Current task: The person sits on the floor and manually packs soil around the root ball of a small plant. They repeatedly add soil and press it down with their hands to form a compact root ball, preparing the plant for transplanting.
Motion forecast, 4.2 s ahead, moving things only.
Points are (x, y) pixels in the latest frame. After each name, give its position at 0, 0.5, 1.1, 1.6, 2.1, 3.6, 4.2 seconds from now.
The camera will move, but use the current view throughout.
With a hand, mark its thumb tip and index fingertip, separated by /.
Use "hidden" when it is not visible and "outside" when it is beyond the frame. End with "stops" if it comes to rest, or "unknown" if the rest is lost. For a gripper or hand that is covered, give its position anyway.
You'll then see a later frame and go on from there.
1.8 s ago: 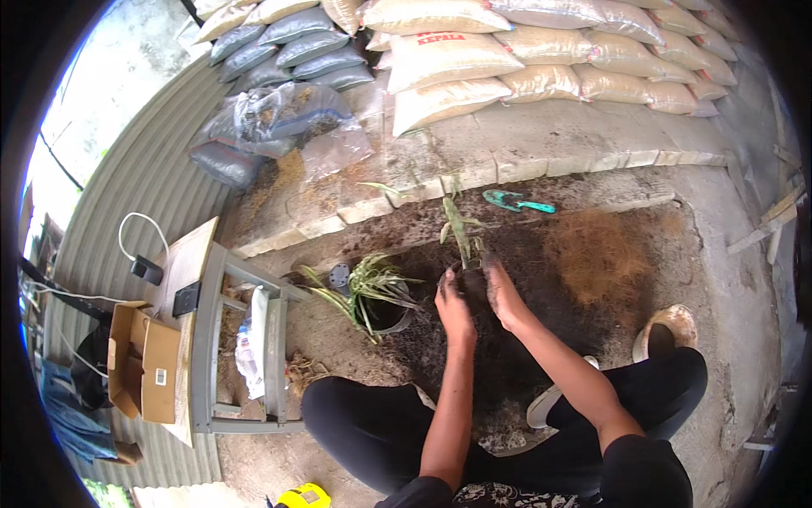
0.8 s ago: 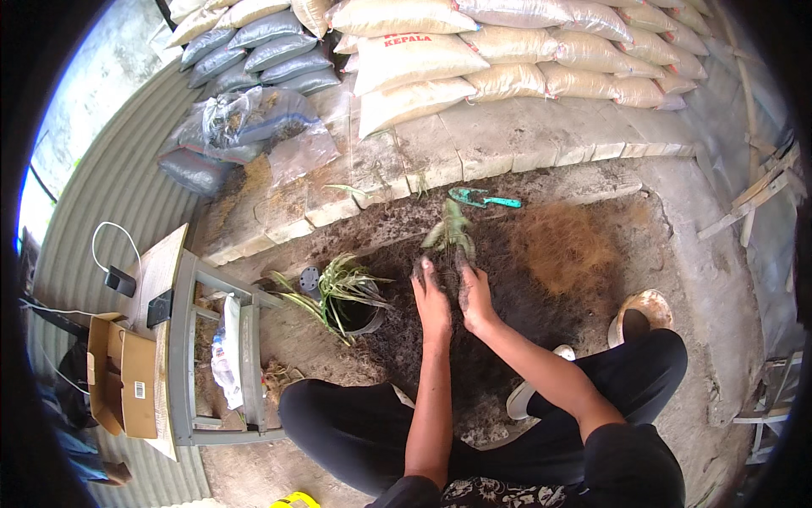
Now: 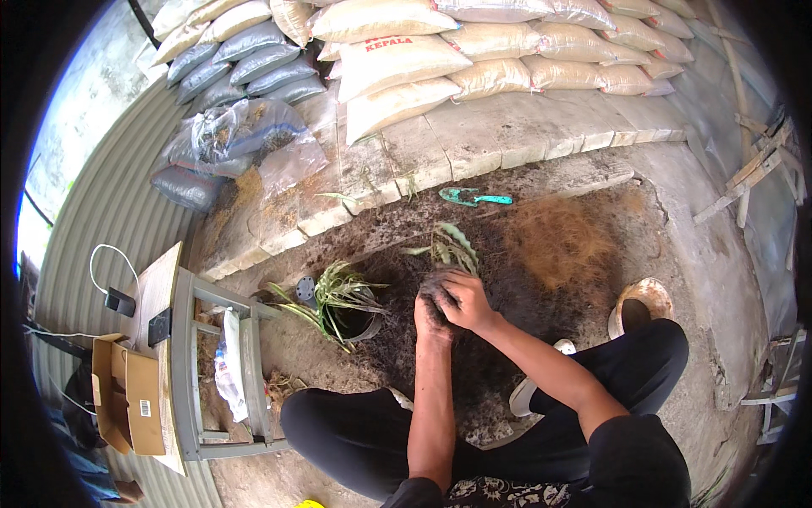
small plant with soil root ball: (439, 295) (436, 278) (445, 294) (446, 275) (425, 292) (414, 301) (415, 301)
left hand: (427, 283)/(438, 270) (404, 268)/(425, 257) (439, 280)/(450, 270) (415, 266)/(422, 258) (414, 281)/(424, 267) (393, 283)/(405, 276) (394, 285)/(407, 278)
right hand: (437, 296)/(433, 283) (450, 260)/(442, 255) (447, 291)/(438, 283) (459, 249)/(448, 249) (429, 291)/(417, 277) (475, 381)/(459, 358) (469, 322)/(460, 322)

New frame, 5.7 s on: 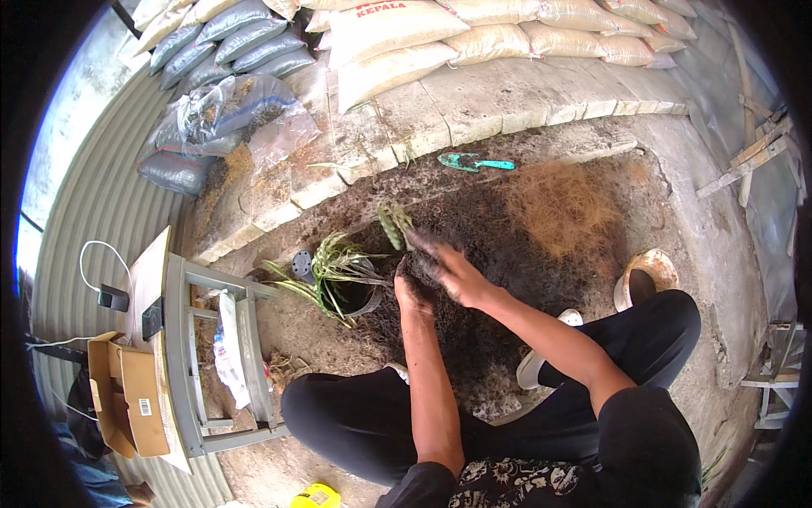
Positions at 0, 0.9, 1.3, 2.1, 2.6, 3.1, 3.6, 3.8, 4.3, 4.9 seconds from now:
small plant with soil root ball: (421, 265) (446, 256) (445, 257) (450, 257) (424, 267) (434, 266) (441, 261) (443, 263) (437, 263) (426, 267)
left hand: (408, 254)/(420, 241) (422, 243)/(419, 233) (429, 243)/(422, 235) (404, 246)/(414, 240) (410, 252)/(421, 236) (422, 252)/(432, 249) (427, 248)/(430, 237) (434, 255)/(434, 243) (401, 247)/(419, 239) (404, 251)/(418, 234)
right hand: (423, 269)/(413, 241) (455, 236)/(438, 237) (458, 241)/(449, 249) (465, 231)/(449, 231) (444, 239)/(444, 231) (438, 246)/(434, 243) (448, 248)/(440, 254) (451, 253)/(449, 269) (450, 243)/(433, 243) (435, 252)/(427, 226)

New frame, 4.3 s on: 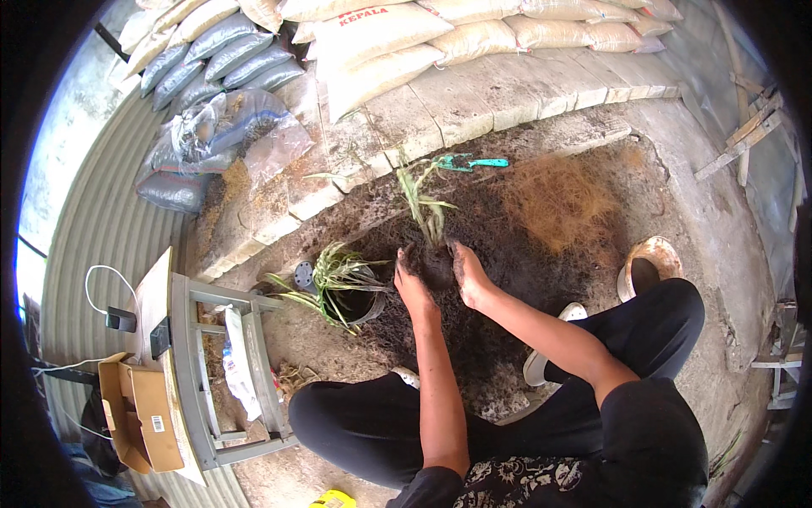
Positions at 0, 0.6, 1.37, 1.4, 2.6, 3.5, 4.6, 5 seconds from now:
right hand: (449, 244)/(432, 245) (432, 255)/(422, 229) (441, 240)/(438, 227) (438, 239)/(435, 228) (432, 263)/(427, 224) (422, 264)/(413, 247) (444, 237)/(429, 233) (423, 278)/(409, 256)

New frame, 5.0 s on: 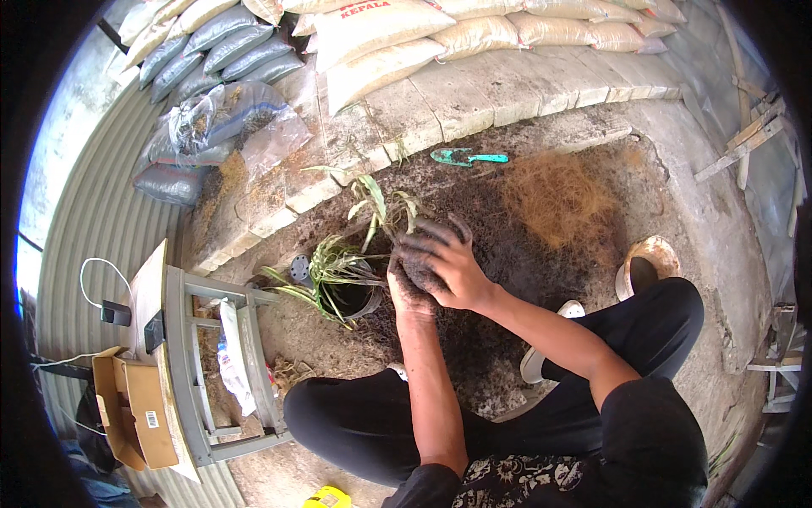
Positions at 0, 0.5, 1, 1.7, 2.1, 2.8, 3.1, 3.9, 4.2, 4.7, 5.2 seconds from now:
small plant with soil root ball: (419, 264) (417, 255) (408, 262) (409, 268) (399, 264) (400, 260) (397, 262) (393, 263) (389, 265) (395, 264) (389, 262)
left hand: (394, 249)/(410, 230) (368, 256)/(394, 231) (375, 252)/(395, 232) (381, 252)/(397, 235) (371, 255)/(387, 239) (369, 251)/(382, 239) (372, 251)/(377, 241) (367, 251)/(378, 244) (362, 255)/(376, 245) (367, 253)/(390, 236) (359, 253)/(379, 236)
right hand: (418, 274)/(404, 252) (420, 274)/(414, 235) (418, 291)/(406, 234) (416, 271)/(401, 244) (469, 270)/(488, 267) (459, 319)/(467, 305) (436, 263)/(436, 249) (433, 271)/(430, 269) (450, 240)/(447, 236) (419, 266)/(418, 256) (420, 274)/(429, 270)

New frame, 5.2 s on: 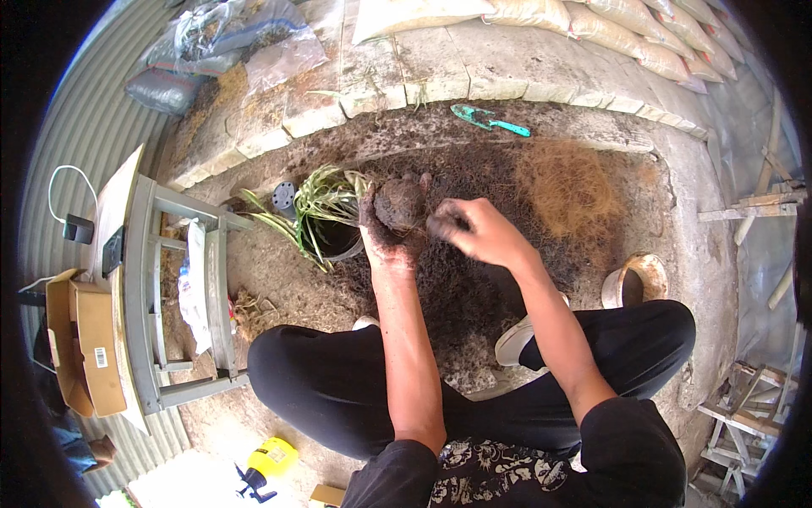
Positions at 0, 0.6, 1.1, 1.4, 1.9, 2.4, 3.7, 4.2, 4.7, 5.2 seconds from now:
small plant with soil root ball: (400, 206) (395, 200) (394, 210) (402, 213) (410, 212) (415, 215) (416, 218) (407, 219) (406, 214) (395, 215)
left hand: (367, 188)/(395, 175) (358, 189)/(390, 170) (367, 192)/(383, 181) (377, 194)/(389, 188) (386, 191)/(397, 186) (400, 189)/(407, 189) (397, 191)/(410, 186) (388, 193)/(408, 182) (381, 193)/(412, 177) (369, 193)/(395, 176)
right hand: (434, 227)/(442, 225) (430, 231)/(429, 225) (520, 183)/(535, 173) (499, 200)/(524, 172) (424, 232)/(430, 181) (442, 231)/(436, 219) (440, 210)/(440, 199) (506, 168)/(503, 162) (433, 238)/(440, 224) (474, 197)/(471, 199)

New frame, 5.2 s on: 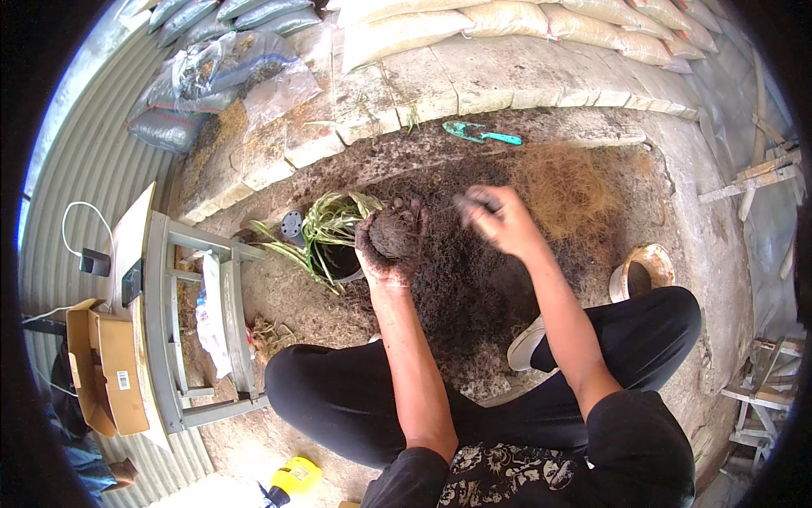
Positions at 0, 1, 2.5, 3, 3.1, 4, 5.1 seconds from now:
small plant with soil root ball: (392, 235) (396, 233) (443, 231) (426, 214) (417, 223) (438, 209) (441, 221)
left hand: (366, 216)/(388, 198) (377, 215)/(393, 195) (424, 211)/(439, 203) (374, 206)/(401, 188) (376, 208)/(402, 193) (374, 202)/(406, 187) (417, 203)/(437, 187)
right hand: (461, 210)/(459, 212) (461, 209)/(462, 202) (440, 240)/(432, 217) (419, 241)/(431, 195) (411, 255)/(421, 205) (437, 220)/(444, 183) (451, 203)/(441, 183)

